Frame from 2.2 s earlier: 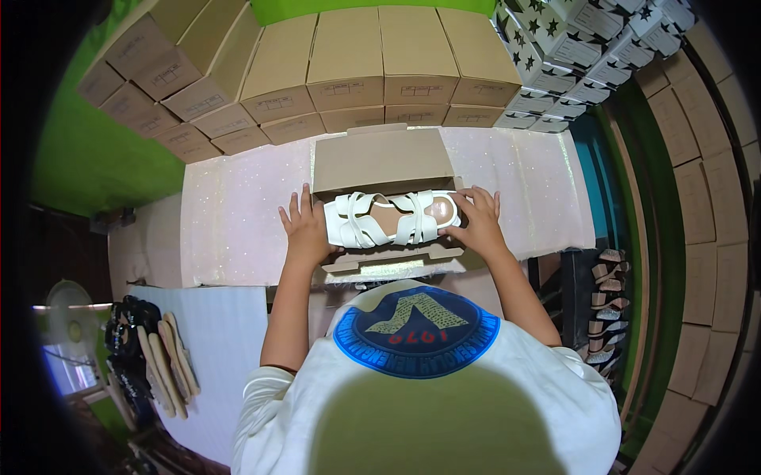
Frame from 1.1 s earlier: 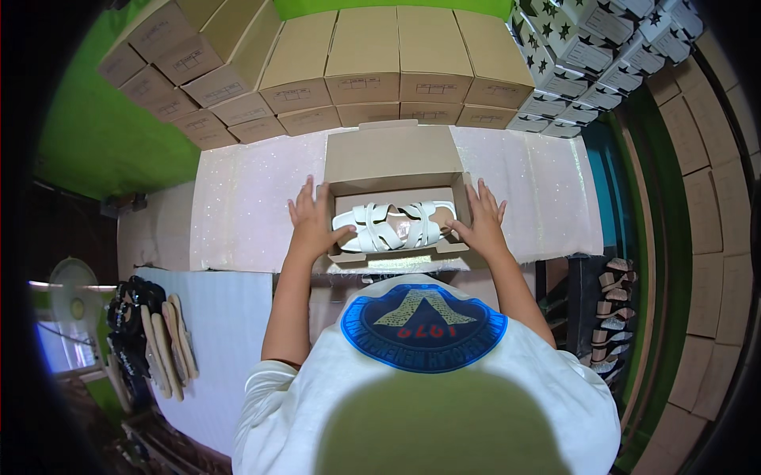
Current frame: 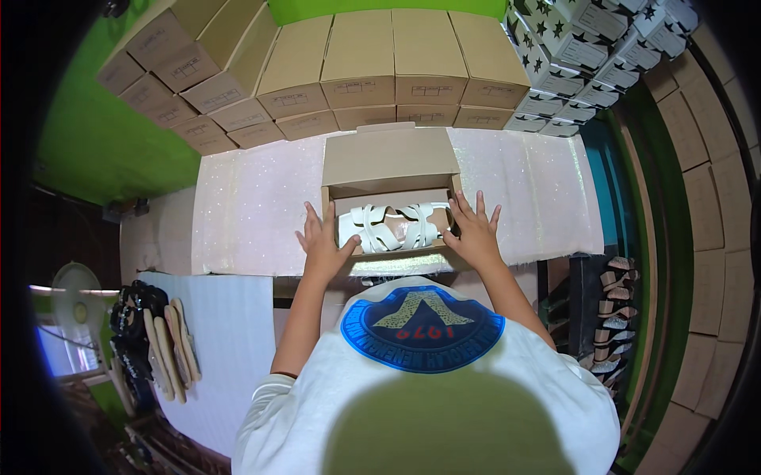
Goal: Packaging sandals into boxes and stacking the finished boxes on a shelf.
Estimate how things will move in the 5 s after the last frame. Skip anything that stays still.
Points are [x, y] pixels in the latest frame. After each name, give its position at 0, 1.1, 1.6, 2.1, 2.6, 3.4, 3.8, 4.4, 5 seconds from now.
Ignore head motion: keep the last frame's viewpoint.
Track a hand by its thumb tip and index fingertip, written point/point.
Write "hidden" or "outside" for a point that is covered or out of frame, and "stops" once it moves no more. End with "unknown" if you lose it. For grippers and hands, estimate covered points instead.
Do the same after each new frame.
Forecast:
brown cardboard shoebox: [394, 208] [392, 218] [396, 216] [394, 216] [395, 213] [393, 184] [392, 171] [394, 199] [410, 204]
left hand: [355, 239]/[329, 204] [360, 201]/[350, 188] [387, 256]/[389, 227] [374, 256]/[360, 216] [352, 253]/[336, 224] [359, 186]/[345, 157] [366, 206]/[347, 143] [354, 242]/[351, 194] [353, 251]/[349, 205]
right hand: [445, 233]/[454, 199] [429, 198]/[424, 188] [413, 252]/[410, 234] [423, 252]/[426, 216] [444, 245]/[458, 213] [427, 218]/[428, 147] [427, 197]/[426, 139] [446, 231]/[434, 194] [468, 234]/[455, 205]

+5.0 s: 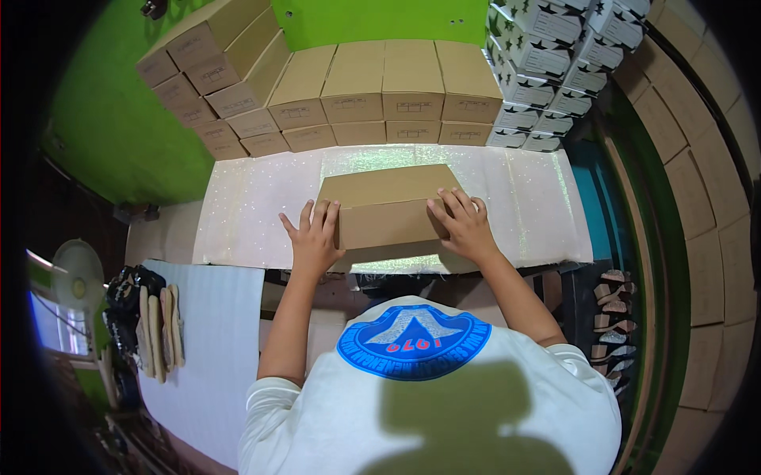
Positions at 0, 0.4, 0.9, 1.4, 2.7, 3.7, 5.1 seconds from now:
brown cardboard shoebox: [391, 205] [434, 215] [530, 284] [628, 366] hidden hidden hidden
left hand: [339, 248]/[336, 201] [368, 259]/[368, 210] [432, 318]/[455, 289] [508, 390]/[556, 406] unknown
right hand: [447, 236]/[430, 204] [486, 256]/[478, 222] [574, 319]/[582, 303] [639, 373]/[650, 386] unknown

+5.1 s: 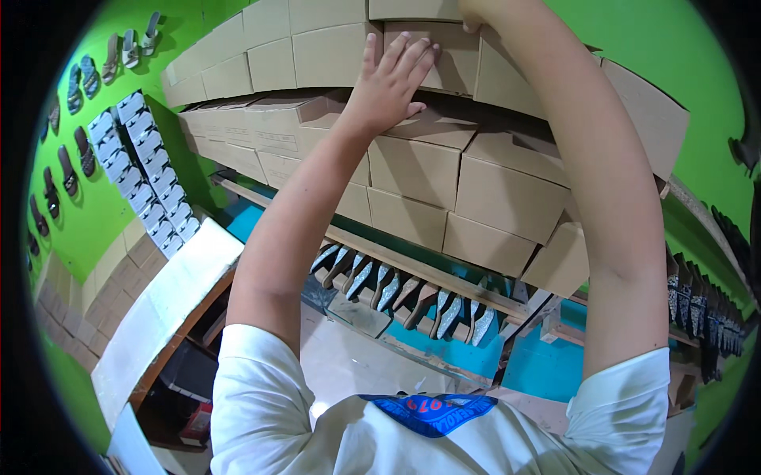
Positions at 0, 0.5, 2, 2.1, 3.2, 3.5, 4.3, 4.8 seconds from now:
brown cardboard shoebox: [419, 9] [442, 16] hidden hidden hidden hidden hidden hidden
left hand: [425, 105]/[439, 50] [431, 83]/[436, 19] [324, 172]/[293, 124] [305, 191]/[272, 146] [193, 352]/[174, 342] unknown
right hand: [479, 22]/outside [481, 41]/outside [316, 164]/[308, 108] [300, 183]/[292, 132] [226, 311]/[217, 298] [187, 313]/[179, 302] [67, 304]/[62, 289] [48, 279]/[51, 261]

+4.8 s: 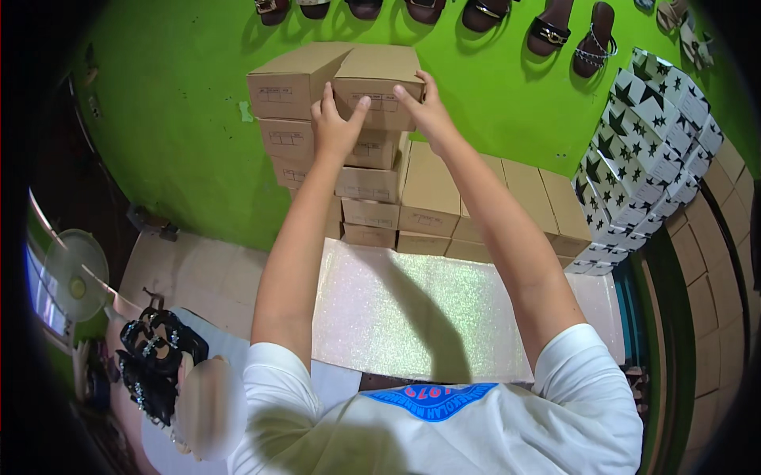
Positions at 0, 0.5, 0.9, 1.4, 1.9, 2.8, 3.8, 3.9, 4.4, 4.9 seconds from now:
brown cardboard shoebox: [377, 88] [453, 149] [462, 291] [459, 319] [466, 332] [462, 325] [461, 326] [462, 326] [459, 326] [464, 332]
left hand: [370, 103]/[324, 84] [431, 199]/[403, 176] [458, 347]/[430, 304] [433, 326]/[421, 311] [420, 332]/[400, 314] [433, 311]/[425, 284] [410, 315]/[406, 296] [410, 320]/[404, 298] [410, 317]/[404, 295] [429, 365]/[433, 346]
right hand: [391, 89]/[419, 70] [498, 210]/[512, 189] [504, 340]/[515, 314] [515, 334]/[527, 324] [515, 336]/[524, 328] [498, 321]/[511, 302] [517, 327]/[520, 310] [516, 328]/[520, 309] [513, 327]/[517, 307] [501, 369]/[501, 353]

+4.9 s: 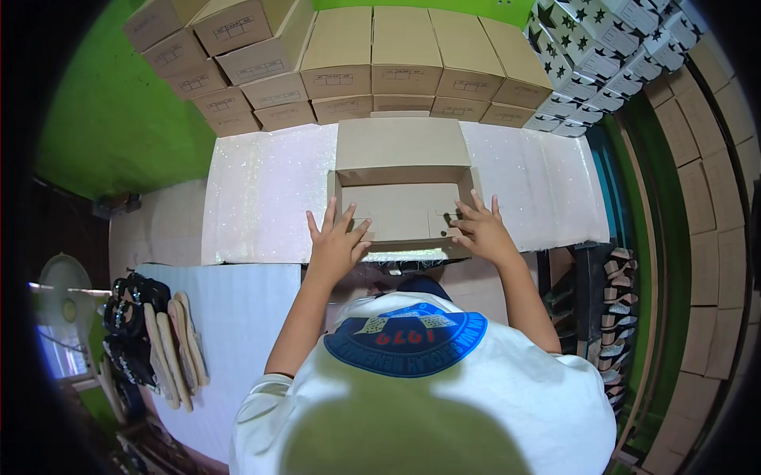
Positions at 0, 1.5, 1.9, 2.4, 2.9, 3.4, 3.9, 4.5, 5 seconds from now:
white sandals with jeweled straps: hidden hidden hidden hidden [164, 392] [164, 392] [164, 392] [168, 375] [173, 375]
left hand: [367, 245]/[367, 221] [370, 260]/[364, 238] [405, 323]/[403, 305] [389, 385]/[384, 369] [352, 433]/[343, 418] [347, 451]/[339, 438] [302, 454]/[296, 443] [167, 382]/[149, 366] [166, 378]/[152, 350]
right hand: [456, 241]/[454, 222] [447, 253]/[447, 235] [456, 319]/[453, 305] [434, 379]/[430, 366] [382, 439]/[376, 425] [379, 452]/[373, 439] [341, 453]/[339, 443] [218, 405]/[215, 388] [202, 385]/[197, 360]

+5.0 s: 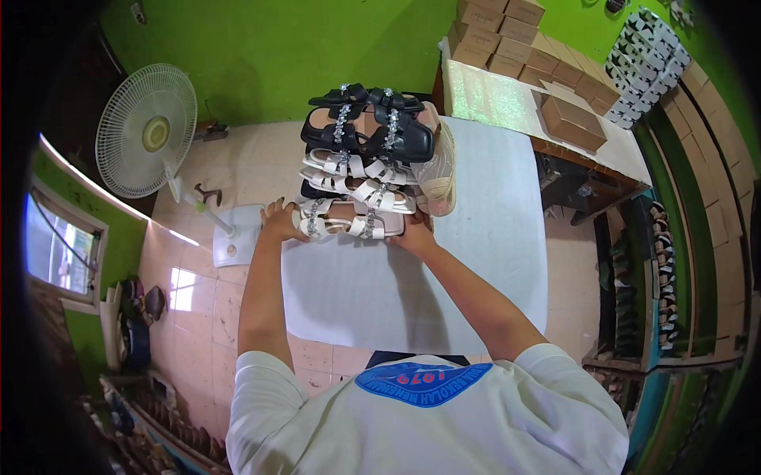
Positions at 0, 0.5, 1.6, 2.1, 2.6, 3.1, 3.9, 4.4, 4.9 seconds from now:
white sandals with jeweled straps: [350, 221] [370, 261] [611, 288] [619, 251] [611, 186] [581, 130] [564, 134] stops
left hand: [306, 244]/[295, 207] [324, 284]/[319, 248] [587, 289]/[604, 256] [601, 251]/[611, 221] [594, 186]/[597, 157] [566, 133]/[562, 109] [558, 136]/[536, 108] [554, 131]/[542, 111] [551, 126]/[539, 108]
right hand: [387, 241]/[402, 204] [415, 283]/[425, 249] [615, 322]/[630, 297] [629, 283]/[640, 259] [630, 212]/[635, 192] [605, 149]/[606, 132] [592, 158]/[593, 136] [590, 146]/[589, 134] [590, 142]/[589, 130]

